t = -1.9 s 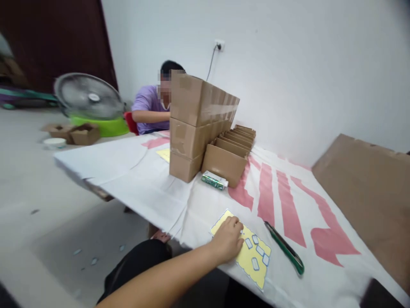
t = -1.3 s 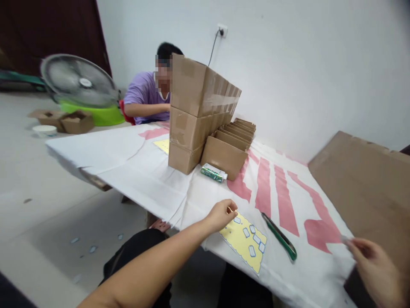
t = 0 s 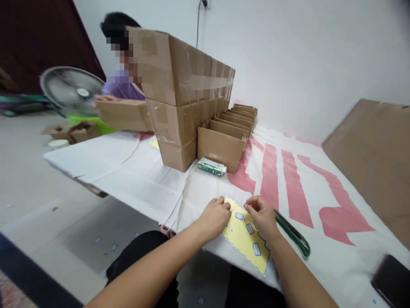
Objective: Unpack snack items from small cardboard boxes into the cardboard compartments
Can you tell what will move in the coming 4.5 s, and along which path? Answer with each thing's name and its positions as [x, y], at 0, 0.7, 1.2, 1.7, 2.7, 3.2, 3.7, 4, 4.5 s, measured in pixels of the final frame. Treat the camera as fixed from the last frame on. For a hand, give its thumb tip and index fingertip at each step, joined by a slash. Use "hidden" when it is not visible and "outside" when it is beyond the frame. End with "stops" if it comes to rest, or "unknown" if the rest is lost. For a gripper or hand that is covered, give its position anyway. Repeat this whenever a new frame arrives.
small white label sticker: [247, 205] [247, 203] [238, 209] [235, 219] [237, 221] [236, 224] [237, 223] [236, 217] [237, 216]
left hand: [229, 216]/[229, 219] [231, 214]/[229, 217] [238, 213]/[237, 205] [232, 220]/[235, 223] [227, 229]/[232, 230] [230, 229]/[234, 230] [231, 226]/[236, 228] [229, 215]/[231, 218] [232, 217]/[233, 216]
right hand: [245, 204]/[248, 205] [246, 203]/[246, 201] [238, 210]/[240, 204] [237, 222]/[236, 217] [241, 224]/[239, 218] stops

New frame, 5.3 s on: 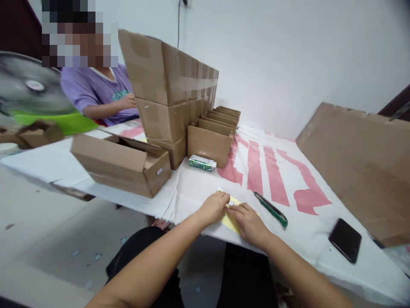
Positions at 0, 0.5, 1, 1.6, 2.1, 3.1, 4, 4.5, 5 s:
left hand: [225, 206]/[228, 206] [224, 205]/[227, 206] [229, 209]/[228, 211] [229, 207]/[229, 209] [230, 207]/[229, 209] [222, 205]/[224, 208] [217, 197]/[214, 193] [216, 195]/[211, 188] [214, 191]/[209, 185]
right hand: [237, 221]/[226, 213] [237, 217]/[230, 215] [238, 220]/[230, 213] [257, 204]/[247, 203] [249, 214]/[242, 214] [234, 210]/[228, 212] [231, 210]/[227, 199] [230, 214]/[235, 197] [233, 207]/[234, 200]

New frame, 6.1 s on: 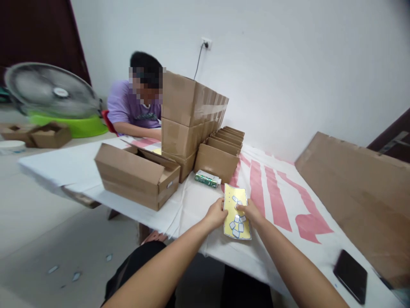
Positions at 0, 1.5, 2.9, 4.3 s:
yellow sticker sheet: [236, 213] [231, 221] [113, 113] [154, 154]
small cardboard box: [138, 175] [138, 175] [138, 175] [193, 197]
left hand: [224, 213]/[227, 202] [232, 220]/[233, 208] [113, 119]/[112, 108] [148, 146]/[149, 147]
right hand: [236, 206]/[236, 202] [233, 207]/[234, 211] [162, 203]/[176, 163] [212, 202]/[210, 191]

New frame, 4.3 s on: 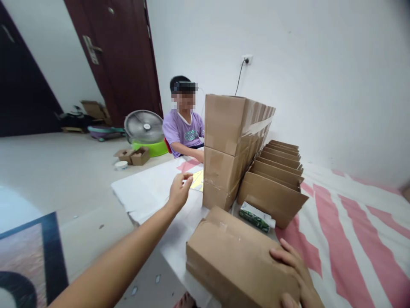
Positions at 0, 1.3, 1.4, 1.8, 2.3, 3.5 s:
small cardboard box: [243, 265] outside outside outside outside outside
green utility knife: hidden outside outside [302, 279] outside outside
left hand: [192, 175]/[193, 174] [273, 291]/[282, 250] [273, 291]/[284, 253] [276, 288]/[285, 251] [275, 282]/[281, 247] [285, 295]/[282, 239]
right hand: [280, 294]/[271, 263] outside outside/[406, 294] [341, 300]/[304, 271] outside [307, 290]/[290, 279]

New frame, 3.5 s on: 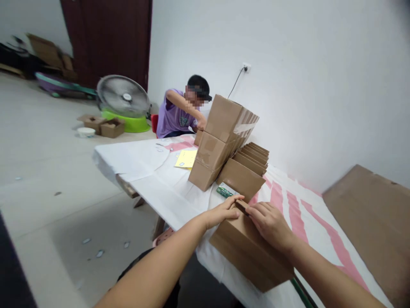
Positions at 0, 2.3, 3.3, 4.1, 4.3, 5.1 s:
small cardboard box: [252, 246] [245, 231] [256, 238] stops
left hand: [241, 217]/[244, 197] [242, 211]/[240, 201] [242, 212]/[241, 197] [251, 226]/[244, 211] [251, 226]/[244, 211] [249, 224]/[242, 208]
right hand: [252, 215]/[244, 213] outside unknown

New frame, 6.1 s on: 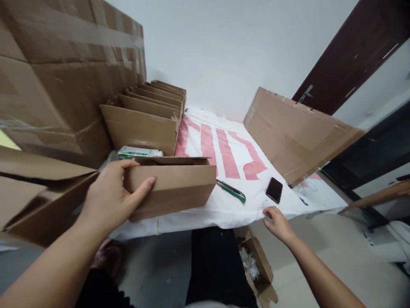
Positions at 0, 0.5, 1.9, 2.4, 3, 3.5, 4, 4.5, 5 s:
small cardboard box: [169, 186] [173, 188] [197, 183] [202, 187] [205, 190] [181, 175] [177, 174] stops
purple snack pack: hidden [171, 178] [179, 184] hidden hidden [225, 125] [188, 88] [180, 100] [229, 177]
left hand: [150, 177]/[138, 165] [151, 198]/[148, 193] [166, 210]/[162, 201] [167, 209]/[159, 204] [159, 205]/[158, 203] [136, 181]/[143, 166] unknown
right hand: [266, 220]/[264, 215] [269, 199]/[265, 194] [180, 186]/[171, 186] unknown

